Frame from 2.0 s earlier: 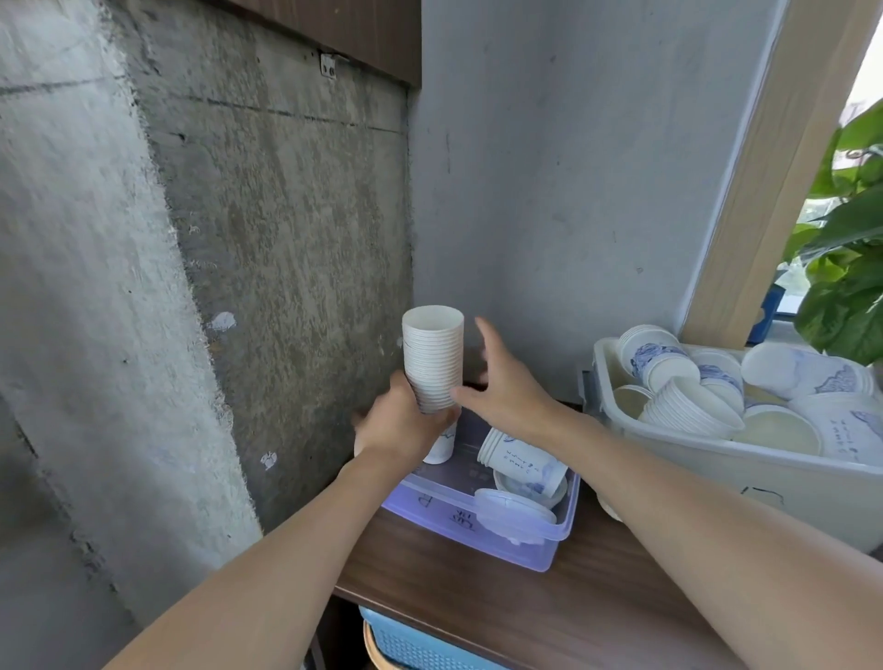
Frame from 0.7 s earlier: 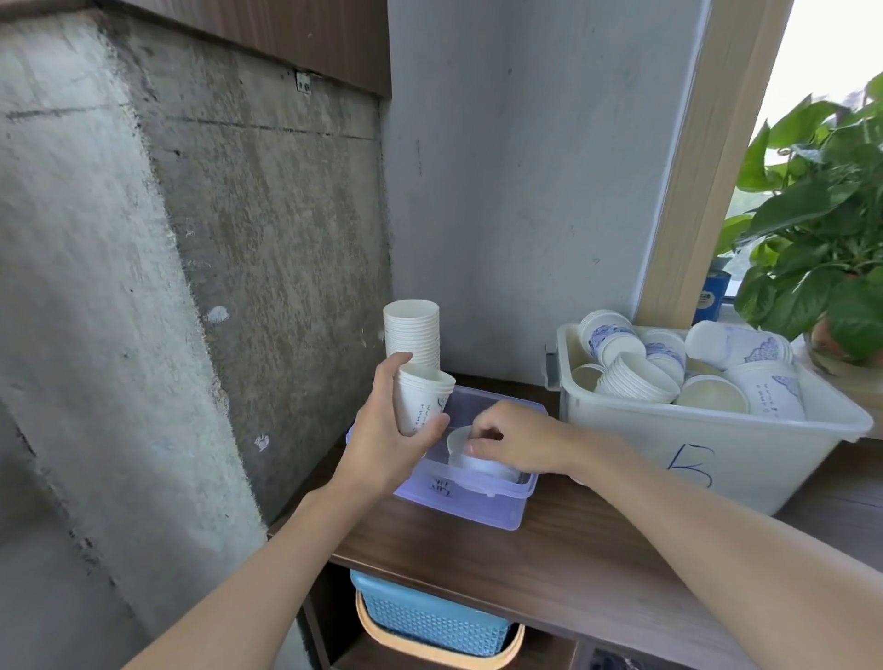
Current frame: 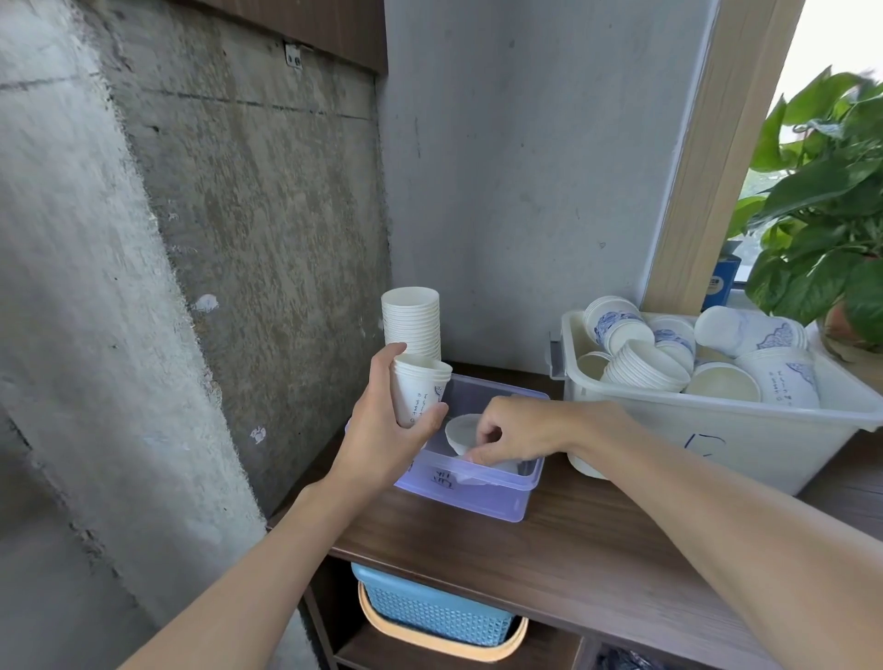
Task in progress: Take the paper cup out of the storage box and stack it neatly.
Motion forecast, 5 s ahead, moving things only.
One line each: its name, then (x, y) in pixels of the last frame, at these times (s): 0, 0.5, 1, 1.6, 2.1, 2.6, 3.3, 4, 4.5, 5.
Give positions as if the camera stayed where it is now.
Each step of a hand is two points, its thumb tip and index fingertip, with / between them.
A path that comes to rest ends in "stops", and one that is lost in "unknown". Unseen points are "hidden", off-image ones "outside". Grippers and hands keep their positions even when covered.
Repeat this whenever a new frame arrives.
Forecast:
stack of white paper cups with blue lettering: (418, 390) (420, 390) (419, 390) (420, 389) (433, 396) (410, 389) (381, 393) (448, 420) (576, 511) (605, 502)
white plastic cup lid: (486, 466) (478, 451) (483, 438) (484, 429) (575, 453) (636, 516) (641, 536) (641, 536) hidden hidden
white plastic cup lid: (466, 432) (474, 409) (476, 402) (470, 393) (476, 434) (476, 434) (452, 433) (572, 451) (701, 532) (779, 549)
left hand: (441, 407)/(405, 345) (443, 407)/(407, 346) (443, 407)/(407, 345) (445, 405)/(407, 343) (461, 407)/(416, 351) (435, 397)/(387, 349) (411, 401)/(357, 351) (477, 437)/(433, 373) (607, 535)/(573, 464) (647, 525)/(598, 455)
right hand: (456, 457)/(487, 462) (477, 453)/(497, 463) (493, 441)/(496, 438) (480, 432)/(488, 426) (591, 479)/(600, 476) (601, 508)/(615, 504) (453, 457)/(452, 441) (545, 482)/(574, 465) (669, 561)/(706, 538) (695, 422)/(709, 399)

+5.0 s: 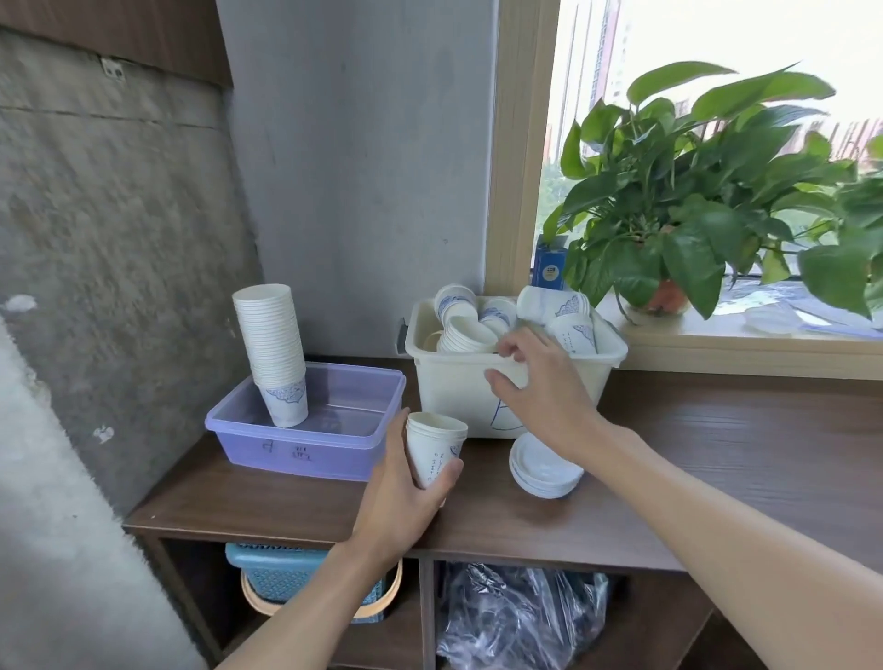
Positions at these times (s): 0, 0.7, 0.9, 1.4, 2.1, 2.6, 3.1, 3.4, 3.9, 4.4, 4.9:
stack of white paper cups with blue lettering: (433, 448) (428, 444) (431, 445) (433, 457) (426, 430) (422, 428) (423, 427) (422, 427) (420, 435) (425, 423) (423, 418)
medium stack of blue-printed paper cups: (466, 337) (488, 310) (493, 313) (448, 405) hidden hidden hidden hidden hidden hidden hidden
short stack of blue floral paper cups: (455, 304) (455, 304) (455, 304) (455, 304) (455, 304) (446, 303) (448, 281) (458, 286) (433, 369) hidden hidden
right hand: (487, 372)/(496, 354) (531, 293)/(526, 317) (545, 292)/(541, 319) (459, 395)/(467, 405) (444, 341)/(447, 326) (432, 308)/(464, 292) (447, 306)/(475, 247) (450, 310)/(499, 251) (415, 390)/(455, 315) (425, 391)/(424, 371) (476, 313)/(488, 291)

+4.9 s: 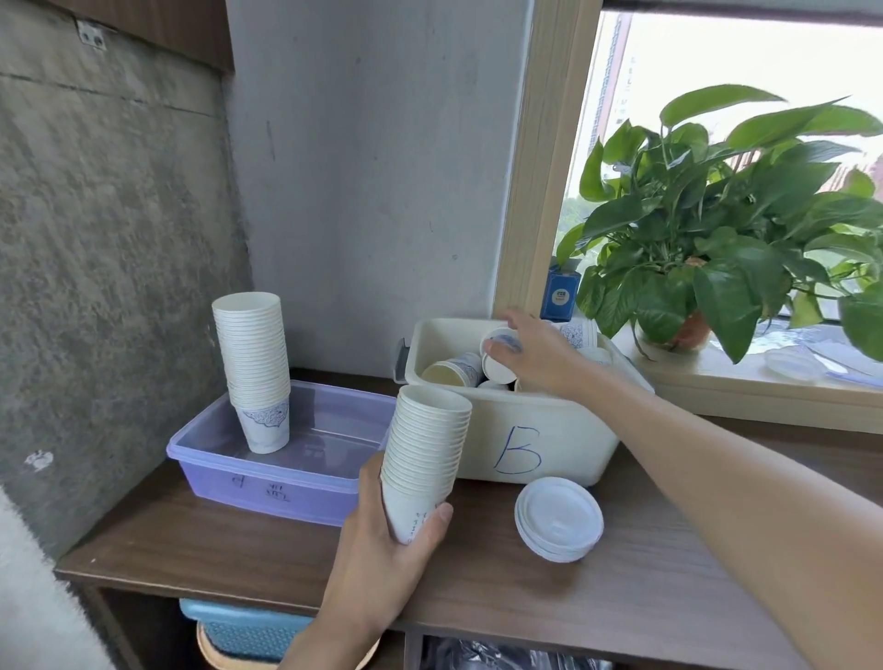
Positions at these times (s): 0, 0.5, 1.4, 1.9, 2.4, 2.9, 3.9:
stack of white paper cups with blue lettering: (422, 461) (425, 462) (425, 464) (429, 455) (433, 454) (433, 454) (438, 444)
short stack of blue floral paper cups: (499, 354) (492, 345) (461, 350) (445, 393) hidden hidden hidden
short stack of white paper cups: (548, 385) (548, 385) (548, 385) (548, 385) (548, 385) (540, 376) (460, 376)
right hand: (486, 340)/(499, 315) (479, 357)/(496, 302) (441, 364)/(474, 318) (436, 406)/(423, 370) (528, 360)/(522, 385) (527, 376)/(538, 368) (476, 348)/(460, 326)

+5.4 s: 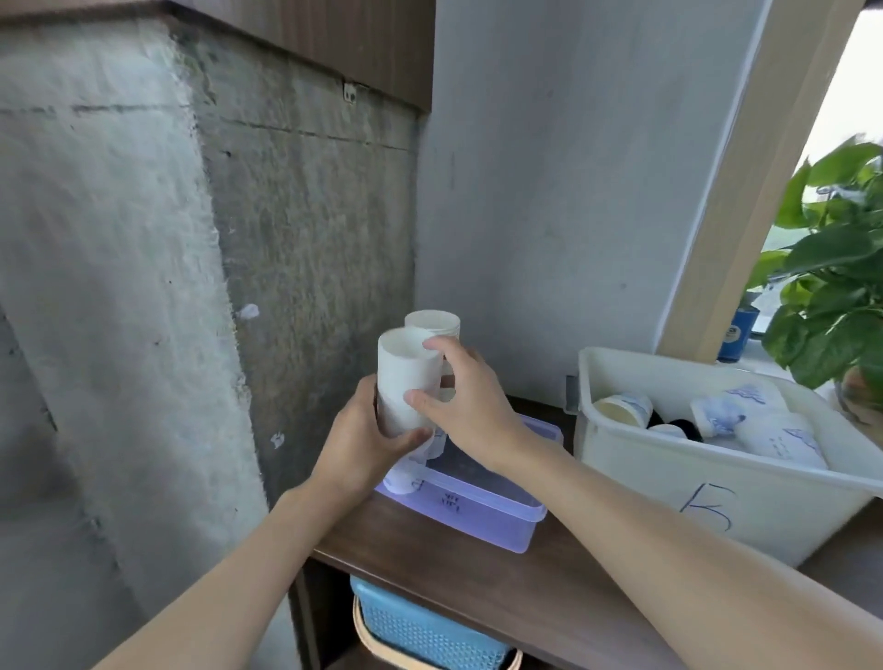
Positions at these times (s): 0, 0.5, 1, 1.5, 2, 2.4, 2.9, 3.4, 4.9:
stack of blue-patterned paper cups: (624, 410) (624, 410) (624, 410) (624, 410) (608, 414) (637, 385) (667, 443) (616, 517) (637, 554)
short stack of blue-patterned paper cups: (737, 407) (737, 407) (737, 407) (737, 407) (737, 407) (737, 407) (737, 407) (727, 419) (673, 528)
left hand: (430, 428)/(399, 379) (416, 431)/(376, 378) (619, 446)/(616, 408) (647, 452)/(647, 437) (620, 443)/(608, 421) (636, 429)/(619, 369) (724, 489)/(696, 433) (664, 555)/(632, 516) (700, 604)/(659, 525)
right hand: (408, 392)/(422, 333) (416, 410)/(432, 332) (702, 463)/(696, 416) (753, 455)/(743, 455) (622, 419)/(630, 406) (684, 362)/(674, 365) (771, 386)/(764, 382) (753, 416)/(743, 412) (685, 520)/(667, 487)

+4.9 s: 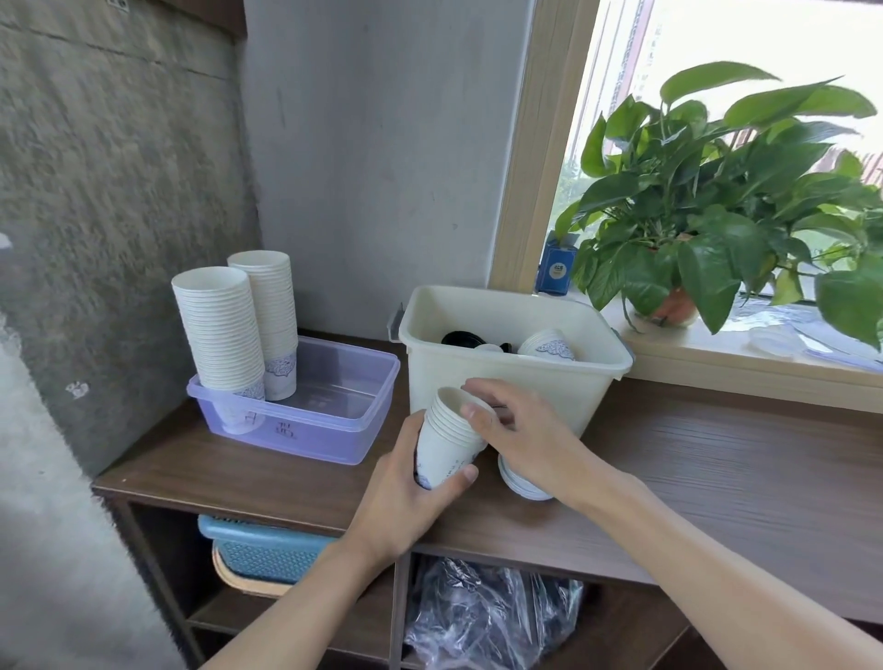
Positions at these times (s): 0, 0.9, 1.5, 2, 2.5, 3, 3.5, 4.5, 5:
stack of blue-patterned paper cups: (444, 445) (450, 432) (451, 434) (453, 431) (449, 424) (444, 423) (446, 423) (446, 421) (441, 430)
short stack of blue-patterned paper cups: (546, 348) (542, 341) (492, 343) (464, 391) hidden hidden hidden hidden hidden
small stack of blue-patterned paper cups: (488, 349) (488, 349) (488, 349) (488, 349) (488, 349) (484, 350) (492, 312) (509, 283) (462, 344)
right hand: (460, 403)/(457, 383) (528, 348)/(542, 333) (486, 331)/(507, 318) (465, 384)/(470, 368) (491, 324)/(500, 309) (472, 352)/(487, 345) (501, 301)/(532, 310) (499, 304)/(530, 230) (451, 384)/(473, 311)

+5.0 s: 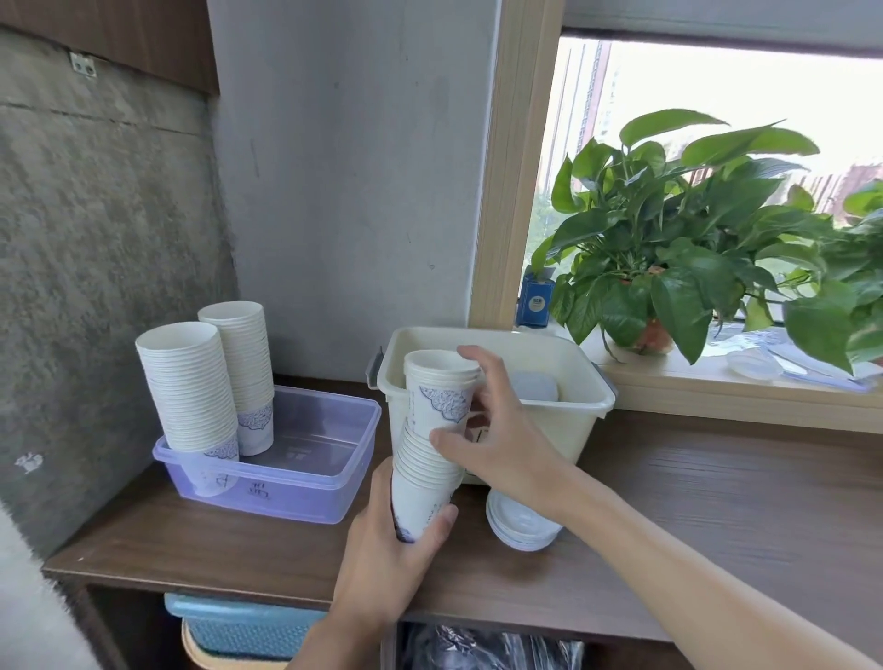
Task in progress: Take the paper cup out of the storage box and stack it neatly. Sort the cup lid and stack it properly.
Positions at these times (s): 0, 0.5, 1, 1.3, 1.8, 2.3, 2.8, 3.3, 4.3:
stack of white plastic cup lids: (523, 521) (523, 521) (523, 521) (523, 521) (523, 521) (523, 521) (523, 521) (524, 511) (469, 529)
stack of blue-patterned paper cups: (424, 483) (427, 473) (410, 467) (355, 394) (284, 403) stops
small stack of blue-patterned paper cups: (440, 394) (436, 427) hidden hidden hidden hidden hidden hidden hidden
left hand: (453, 511)/(418, 463) (455, 512)/(418, 466) (442, 519)/(407, 459) (349, 472)/(331, 428) (273, 479)/(259, 469) (276, 473)/(261, 465) (294, 484)/(297, 463) (467, 536)/(469, 530) (468, 517)/(470, 497)
right hand: (431, 436)/(450, 359) (427, 424)/(429, 391) (393, 492)/(412, 392) (335, 404)/(363, 324) (259, 406)/(295, 362) (276, 419)/(289, 375) (328, 457)/(331, 400) (490, 546)/(518, 489) (472, 518)/(473, 496)

